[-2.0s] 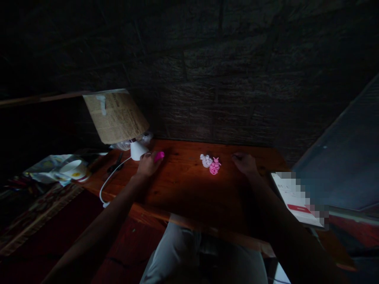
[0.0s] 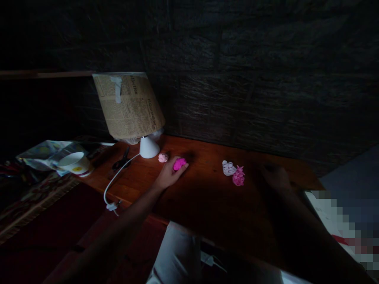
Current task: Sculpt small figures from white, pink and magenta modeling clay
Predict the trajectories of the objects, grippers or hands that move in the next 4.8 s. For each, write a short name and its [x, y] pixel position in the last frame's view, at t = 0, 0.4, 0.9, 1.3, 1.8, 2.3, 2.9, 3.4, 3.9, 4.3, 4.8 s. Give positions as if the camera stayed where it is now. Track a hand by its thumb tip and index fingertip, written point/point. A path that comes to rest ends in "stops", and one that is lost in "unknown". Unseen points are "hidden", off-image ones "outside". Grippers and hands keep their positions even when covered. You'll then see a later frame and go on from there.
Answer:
large magenta clay lump: [179, 164] [207, 176] [221, 195] [224, 198] [227, 199] [227, 194] [229, 194] [224, 191] [226, 197] [226, 198] [224, 195]
left hand: [188, 166]/[185, 163] [205, 163]/[211, 179] [228, 183]/[222, 199] [235, 197]/[222, 205] [230, 189]/[223, 206] [231, 192]/[219, 204] [235, 196]/[227, 207] [227, 192]/[218, 204] [224, 187]/[219, 202] [232, 191]/[223, 199] [228, 186]/[221, 197]
right hand: [260, 165]/[256, 166] [256, 166]/[255, 178] [223, 189]/[225, 195] [232, 189]/[228, 199] [234, 189]/[230, 207] [236, 190]/[235, 206] [233, 191]/[235, 208] [234, 191]/[233, 208] [229, 196]/[228, 207] [228, 197]/[229, 206] [226, 197]/[230, 208]

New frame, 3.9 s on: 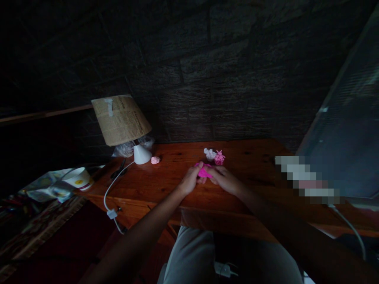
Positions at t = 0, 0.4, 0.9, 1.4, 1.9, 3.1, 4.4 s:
left hand: [202, 163]/[203, 180] [207, 164]/[206, 177] [204, 161]/[205, 175] [201, 159]/[203, 176] [202, 163]/[204, 181] [209, 166]/[207, 182] [201, 158]/[200, 173]
right hand: [204, 166]/[209, 179] [205, 169]/[209, 178] [203, 168]/[211, 180] [209, 159]/[212, 176] [205, 161]/[211, 176] [207, 161]/[213, 177] [206, 167]/[208, 176]

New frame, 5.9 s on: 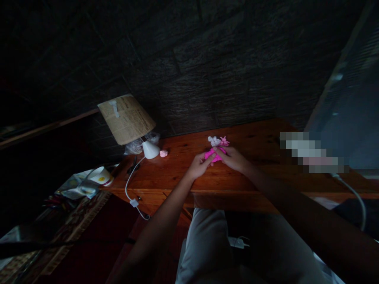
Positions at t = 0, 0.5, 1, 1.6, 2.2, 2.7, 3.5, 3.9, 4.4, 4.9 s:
left hand: [215, 155]/[213, 163] [216, 154]/[216, 160] [216, 152]/[215, 162] [213, 150]/[214, 160] [211, 149]/[212, 158] [214, 152]/[209, 155] [208, 148]/[206, 152] [211, 152]/[207, 149] [212, 154]/[209, 152] [212, 153]/[210, 151]
right hand: [213, 149]/[214, 157] [214, 145]/[215, 155] [216, 142]/[220, 156] [216, 142]/[217, 153] [215, 144]/[216, 155] [212, 147]/[211, 154] [211, 152]/[209, 152] stops

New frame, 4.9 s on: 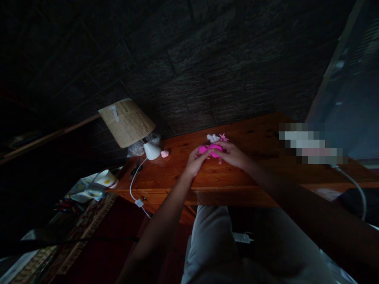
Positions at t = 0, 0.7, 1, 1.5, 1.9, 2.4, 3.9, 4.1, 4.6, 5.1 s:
large magenta clay lump: [215, 150] [216, 150] [215, 149] [212, 152] [212, 151] [210, 152] [234, 154] [229, 155] [201, 154] [200, 157]
small magenta clay piece: [203, 149] [194, 148] [197, 149] [198, 152] [197, 152] [195, 152] [195, 151] [191, 149] [180, 143] [182, 145]
left hand: [211, 151]/[209, 149] [200, 145]/[197, 146] [206, 150]/[201, 144] [209, 151]/[206, 147] [207, 150]/[206, 148] [205, 147]/[203, 148] [200, 146]/[199, 146] [191, 140]/[192, 145] [175, 132]/[179, 144] [182, 136]/[186, 140]
right hand: [210, 151]/[208, 149] [211, 149]/[209, 148] [212, 154]/[209, 148] [210, 155]/[209, 152] [210, 154]/[209, 152] [209, 155]/[209, 153] [236, 153]/[234, 151] [229, 151]/[229, 151] [204, 152]/[204, 154] [207, 152]/[208, 153]

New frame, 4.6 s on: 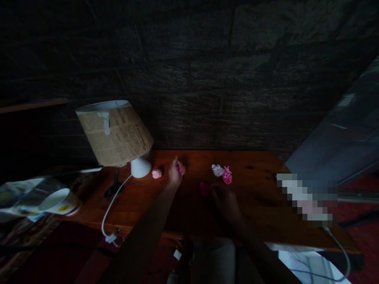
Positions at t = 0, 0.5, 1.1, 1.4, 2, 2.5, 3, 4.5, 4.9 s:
large magenta clay lump: [205, 189] [204, 192] [204, 192] [203, 190] [192, 171] stops
small magenta clay piece: [180, 169] [182, 171] [184, 174] [190, 170] [199, 172] [191, 159] [193, 156] [206, 165] [209, 167]
left hand: [176, 154]/[179, 169] [184, 161]/[188, 167] [178, 158]/[190, 162] [190, 164]/[192, 159] [199, 157]/[201, 168] [200, 151]/[199, 151] [194, 149]/[195, 151] [216, 181]/[211, 162] [217, 182]/[213, 163]
right hand: [211, 189]/[208, 190] [213, 188]/[212, 187] [212, 192]/[212, 189] [203, 195]/[204, 193] [214, 203]/[212, 198] [229, 153]/[228, 154] [230, 158]/[228, 156] [236, 162]/[232, 161] [234, 177]/[226, 169]

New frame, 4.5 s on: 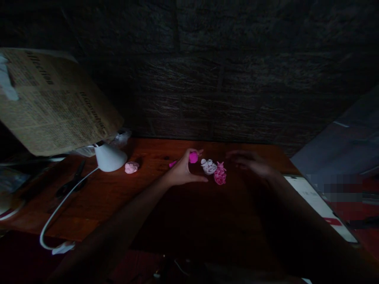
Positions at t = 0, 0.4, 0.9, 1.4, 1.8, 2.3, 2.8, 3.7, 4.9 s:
small magenta clay piece: [193, 158] [198, 161] [196, 156] [195, 156] [195, 156] [197, 150] stops
white clay figure: [208, 166] [209, 166] [207, 162] [206, 160] [206, 160] [207, 154] stops
pink clay figure with ears: [220, 166] [221, 167] [220, 160] [218, 154] stops
round textured pink clay figure: [220, 177] [220, 177] [220, 177] [220, 177] [218, 171] [217, 165] [216, 166] [221, 159] [219, 159]
left hand: [204, 181]/[200, 155] [207, 181]/[203, 157] [208, 174]/[200, 154] [208, 169]/[199, 154] [208, 168]/[199, 153] [211, 161]/[200, 149] stops
right hand: [233, 157]/[228, 154] [229, 176]/[219, 164] [223, 164]/[219, 160] [220, 158]/[218, 154] [228, 174]/[221, 161] [223, 174]/[214, 163] [221, 174]/[212, 161] [221, 169]/[217, 156] [221, 167]/[219, 154]

